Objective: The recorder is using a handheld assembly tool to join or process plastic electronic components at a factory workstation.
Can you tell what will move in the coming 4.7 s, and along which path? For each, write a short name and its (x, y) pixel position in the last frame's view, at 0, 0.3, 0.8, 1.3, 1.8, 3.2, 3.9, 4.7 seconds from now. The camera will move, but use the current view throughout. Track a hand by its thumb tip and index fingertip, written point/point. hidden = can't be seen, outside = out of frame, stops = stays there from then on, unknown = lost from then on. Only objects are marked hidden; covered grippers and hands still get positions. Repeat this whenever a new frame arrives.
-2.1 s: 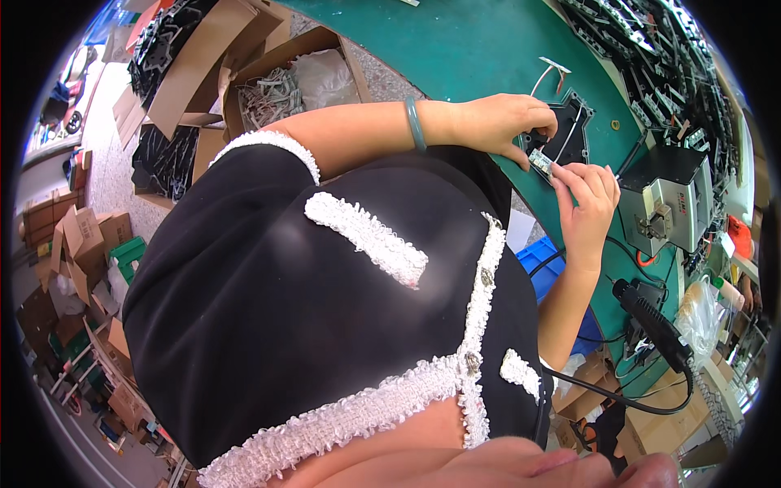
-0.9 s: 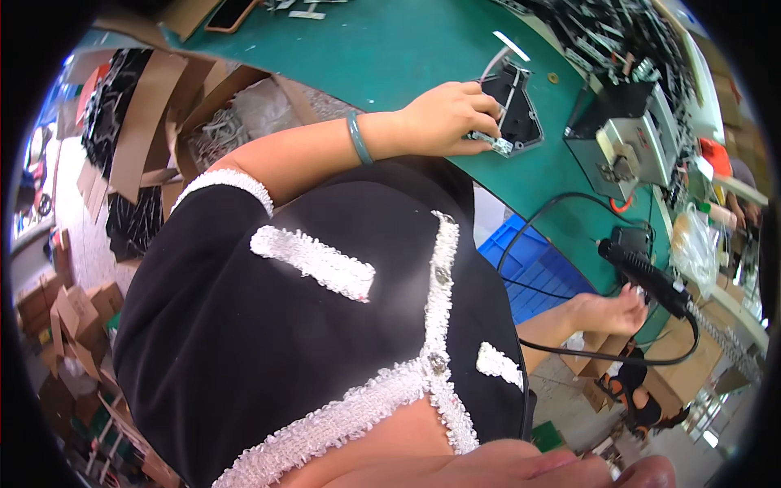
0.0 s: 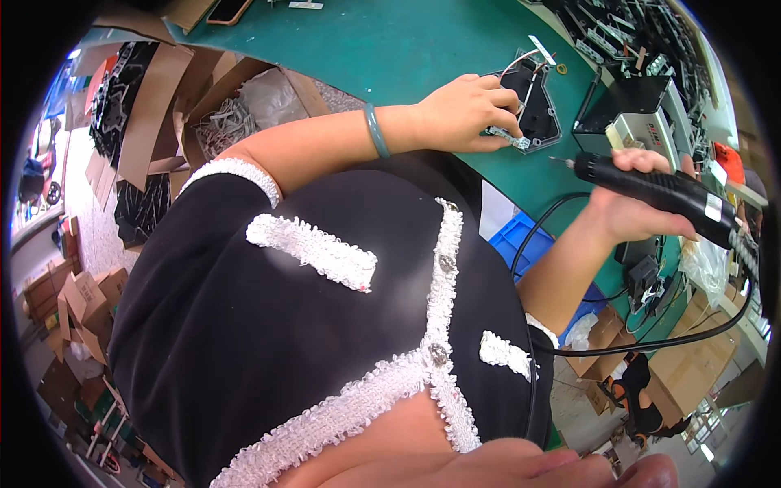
black electric screwdriver: (653, 192) (625, 158) (613, 149) (701, 234) (639, 194) (648, 225) (618, 199) (659, 295)
left hand: (502, 141)/(514, 135) (501, 143)/(511, 137) (495, 146)/(512, 140) (498, 150)/(516, 142) (491, 140)/(521, 123) (520, 108)/(535, 97) (527, 92)/(550, 88) (535, 97)/(538, 90)
right hand: (690, 254)/(678, 156) (664, 216)/(643, 116) (642, 208)/(614, 106) (717, 307)/(727, 218) (675, 265)/(669, 154) (671, 290)/(672, 193) (641, 237)/(634, 162) (538, 100)/(553, 81)

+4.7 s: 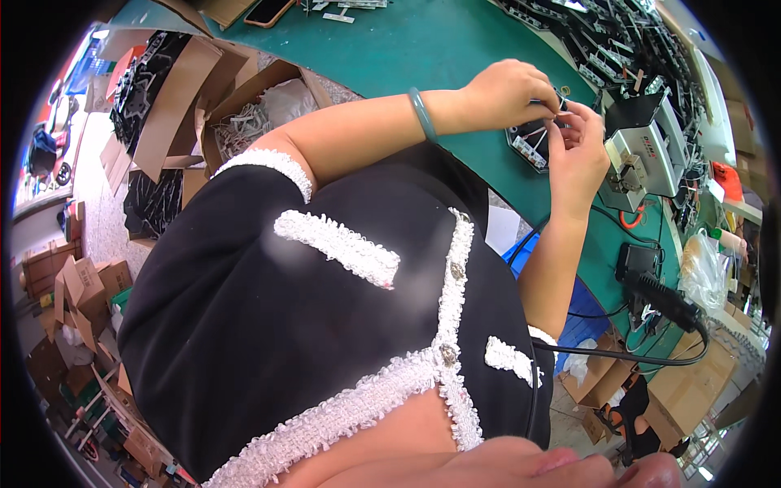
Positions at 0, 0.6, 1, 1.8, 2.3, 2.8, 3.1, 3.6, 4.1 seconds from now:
black electric screwdriver: (661, 300) (661, 300) (661, 300) (690, 237) (687, 223) (695, 206) (694, 228) (692, 188) (651, 208)
wired white LED boards: (531, 149) (527, 150) (531, 165) (526, 164) stops
left hand: (549, 119)/(552, 112) (522, 145)/(545, 139) (531, 162)/(537, 159) (525, 162)/(528, 155) stops
right hand: (552, 122)/(565, 105) (545, 152)/(551, 151) (532, 169)/(550, 158) (710, 265)/(716, 218) (711, 264)/(711, 203) (717, 240)/(712, 185) (711, 290)/(718, 207) (720, 217)/(696, 163) (689, 272)/(681, 178)

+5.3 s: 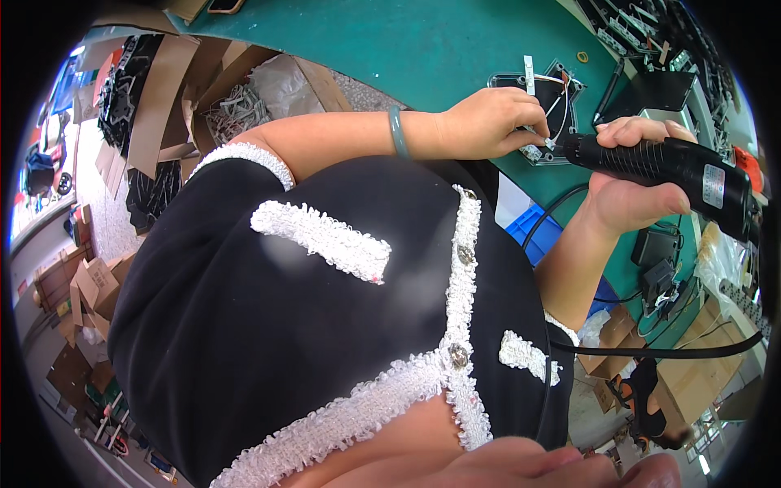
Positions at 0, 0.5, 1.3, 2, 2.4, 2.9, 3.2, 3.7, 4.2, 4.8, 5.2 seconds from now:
black electric screwdriver: (657, 167) (723, 218) (713, 243) (717, 273) (724, 258) (673, 347) (649, 372) (650, 368) (671, 333) (701, 330) (748, 282)
wired white LED boards: (539, 146) (532, 139) (539, 138) (531, 149) (539, 149) (516, 143) stops
grey and black screw feeder machine: (653, 107) (653, 107) (653, 107) (653, 107) (653, 107) (653, 107) (692, 162) (689, 154) (694, 149) (714, 165) (714, 165)
left hand: (538, 145)/(540, 135) (522, 133)/(530, 116) (529, 131)/(531, 119) (517, 143)/(522, 130) (524, 142)/(530, 130) (600, 79)/(624, 53) unknown
right hand: (688, 219)/(662, 111) (748, 273)/(745, 202) (732, 301)/(737, 219) (723, 343)/(746, 262) (728, 316)/(744, 221) (659, 401)/(704, 321) (615, 424)/(681, 359) (620, 417)/(683, 347) (663, 378)/(702, 307) (705, 360)/(729, 308) unknown

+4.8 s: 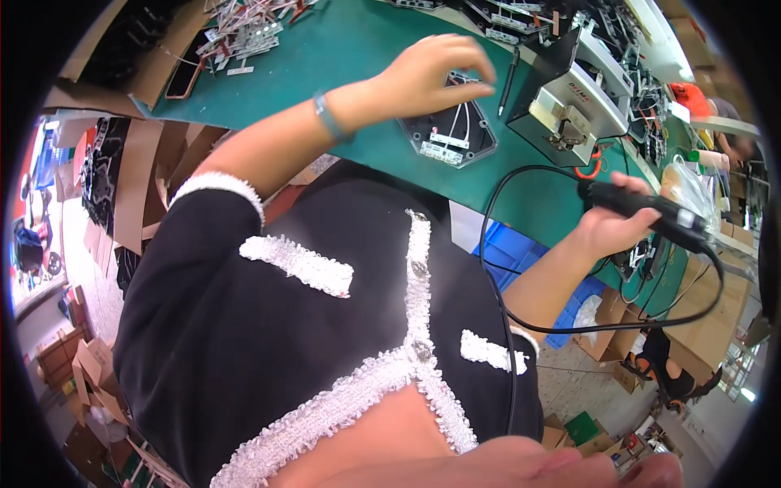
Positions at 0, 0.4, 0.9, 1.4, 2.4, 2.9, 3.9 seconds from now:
black electric screwdriver: (647, 210) (643, 142) (658, 160) (655, 142) (658, 156) (648, 150) (650, 149)
left hand: (482, 93)/(485, 79) (438, 150)/(445, 124) (434, 133)/(438, 123) stops
right hand: (659, 219)/(662, 184) (671, 164)/(653, 111) (685, 191)/(664, 120) (689, 170)/(659, 105) (684, 181)/(662, 122) (681, 181)/(648, 114) (685, 186)/(655, 112)

